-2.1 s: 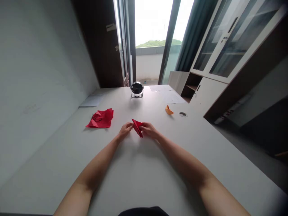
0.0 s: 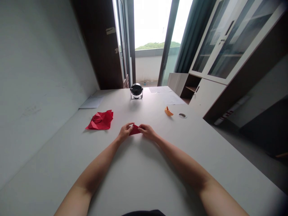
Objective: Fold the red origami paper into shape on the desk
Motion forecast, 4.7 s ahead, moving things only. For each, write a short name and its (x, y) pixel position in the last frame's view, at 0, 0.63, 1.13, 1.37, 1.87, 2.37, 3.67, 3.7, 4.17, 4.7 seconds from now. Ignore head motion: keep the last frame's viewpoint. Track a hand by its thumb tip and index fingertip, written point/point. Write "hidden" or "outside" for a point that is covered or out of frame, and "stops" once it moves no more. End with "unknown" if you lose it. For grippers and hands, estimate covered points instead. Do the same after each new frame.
left hand: (134, 127)/(135, 124) (135, 128)/(135, 131) (133, 126)/(134, 128) (133, 126)/(134, 128) (134, 127)/(135, 128) (136, 129)/(134, 127) (134, 126)/(132, 124) (134, 126)/(132, 124) (135, 128)/(136, 127) (132, 125)/(133, 126)
right hand: (138, 129)/(138, 131) (139, 132)/(138, 133) (140, 127)/(138, 128) (140, 127)/(138, 129) (140, 127)/(139, 127) (141, 130)/(142, 128) (138, 129)/(138, 123) (138, 129)/(137, 122) (140, 127)/(139, 122) (140, 130)/(138, 129)

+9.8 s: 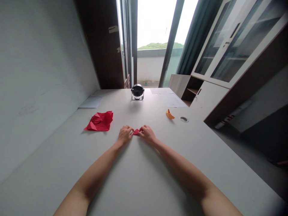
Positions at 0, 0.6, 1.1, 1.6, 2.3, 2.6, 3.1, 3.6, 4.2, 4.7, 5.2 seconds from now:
right hand: (139, 132)/(140, 132) (137, 133)/(136, 133) (140, 131)/(138, 132) (138, 132)/(137, 131) (139, 134)/(137, 129) (137, 133)/(136, 126) (138, 132)/(137, 124) (138, 133)/(137, 124) (139, 132)/(137, 124) (140, 131)/(139, 129) (142, 131)/(140, 131)

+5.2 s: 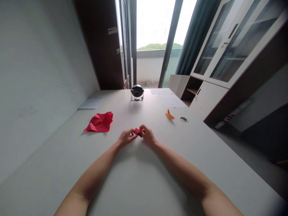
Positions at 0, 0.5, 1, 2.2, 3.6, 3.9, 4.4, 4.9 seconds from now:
red origami paper boat: (139, 132) (137, 131) (136, 131) (136, 136) (133, 130) (132, 129) (134, 130) (136, 131)
left hand: (136, 135)/(137, 133) (134, 134)/(136, 133) (134, 132)/(134, 132) (133, 134)/(134, 135) (127, 127)/(127, 127) (126, 126)/(126, 126) (131, 129)/(133, 126) (134, 133)/(135, 131)

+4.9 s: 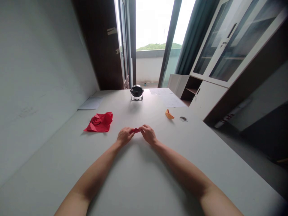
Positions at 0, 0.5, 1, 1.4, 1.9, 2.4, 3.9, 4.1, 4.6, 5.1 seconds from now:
red origami paper boat: (135, 131) (137, 131) (136, 133) (136, 131) (136, 129) (163, 115) (168, 116) stops
creased red paper sheet: (100, 122) (100, 122) (100, 122) (100, 122) (100, 122) (100, 122) (99, 121) (100, 121) (102, 118) (102, 115)
left hand: (134, 133)/(135, 131) (134, 132)/(135, 133) (135, 133)/(135, 134) (134, 132)/(134, 132) (131, 130)/(131, 133) (128, 128)/(127, 132) (109, 126)/(106, 123) (106, 125)/(106, 124) (106, 121)/(107, 120) (104, 120)/(106, 119)
right hand: (140, 130)/(139, 130) (139, 132)/(137, 131) (137, 134)/(137, 134) (138, 132)/(138, 133) (142, 129)/(142, 131) (165, 120)/(166, 120) (171, 121)/(170, 121) (170, 121)/(169, 121) stops

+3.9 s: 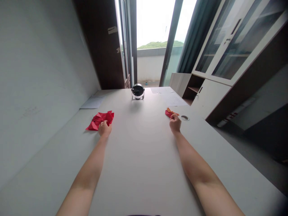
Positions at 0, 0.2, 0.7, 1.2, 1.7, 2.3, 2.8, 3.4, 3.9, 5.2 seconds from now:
creased red paper sheet: (101, 120) (102, 120) (103, 117) (103, 114) (115, 117) (132, 120) (141, 129) (135, 126) (140, 129) (138, 132)
left hand: (110, 124)/(108, 121) (108, 123)/(107, 122) (108, 119)/(109, 119) (106, 119)/(107, 118) unknown
right hand: (173, 119)/(171, 119) (171, 120)/(170, 120) (171, 120)/(170, 120) (171, 121)/(170, 121) (170, 121)/(169, 121) (163, 121)/(161, 122) (162, 122)/(159, 122) (143, 129)/(141, 128) (141, 132)/(140, 127) (140, 133)/(140, 126)

